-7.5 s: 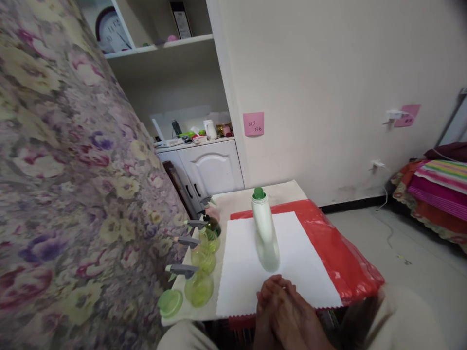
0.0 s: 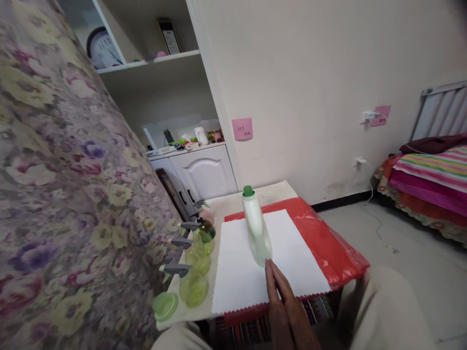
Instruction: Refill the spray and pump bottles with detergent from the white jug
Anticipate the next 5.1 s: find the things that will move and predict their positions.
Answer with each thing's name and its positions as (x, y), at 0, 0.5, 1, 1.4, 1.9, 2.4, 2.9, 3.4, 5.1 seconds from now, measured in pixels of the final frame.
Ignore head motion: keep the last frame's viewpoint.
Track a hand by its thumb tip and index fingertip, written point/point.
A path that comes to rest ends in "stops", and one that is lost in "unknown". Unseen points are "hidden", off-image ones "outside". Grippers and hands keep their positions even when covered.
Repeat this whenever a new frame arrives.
translucent yellow spray bottle: (193, 288) (193, 288) (193, 288) (193, 288) (193, 288) (193, 288) (193, 288) (193, 288) (258, 321)
gray trigger spray head with tube: (177, 269) (177, 269) (177, 269) (177, 269) (177, 269) (177, 269) (177, 269) (177, 269) (233, 277)

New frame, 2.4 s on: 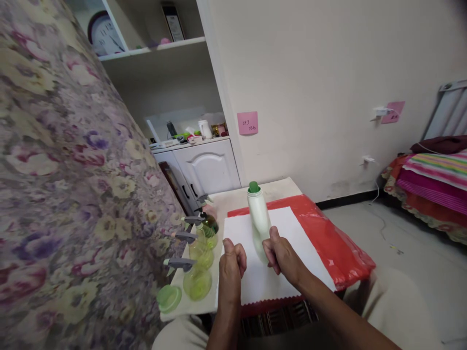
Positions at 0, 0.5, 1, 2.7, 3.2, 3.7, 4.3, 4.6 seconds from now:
translucent yellow spray bottle: (198, 281) (198, 281) (198, 281) (266, 320) hidden hidden (273, 322) (275, 323)
gray trigger spray head with tube: (180, 263) (180, 263) (180, 263) (241, 275) (258, 286) (257, 271) (246, 266) (230, 259)
left hand: (230, 240)/(245, 270) (229, 239)/(243, 269) (241, 253)/(246, 272) (251, 285)/(259, 283) (256, 284)/(264, 275) (261, 286)/(266, 280) (253, 282)/(252, 275) (236, 273)/(236, 265)
right hand: (274, 229)/(273, 267) (273, 227)/(272, 265) (265, 243)/(268, 272) unknown

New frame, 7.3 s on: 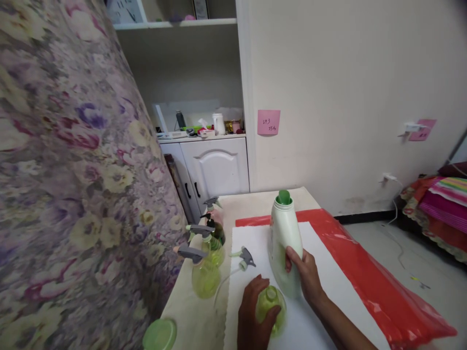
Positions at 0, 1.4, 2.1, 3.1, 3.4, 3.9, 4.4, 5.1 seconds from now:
white detergent jug with green spout: (286, 245) hidden (396, 303) (390, 294) (388, 293) (384, 290) stops
translucent yellow spray bottle: (271, 309) (284, 288) (282, 285) (284, 283) stops
left hand: (273, 307)/(268, 284) (287, 275)/(288, 264) (287, 273)/(290, 263) (291, 274)/(292, 264) stops

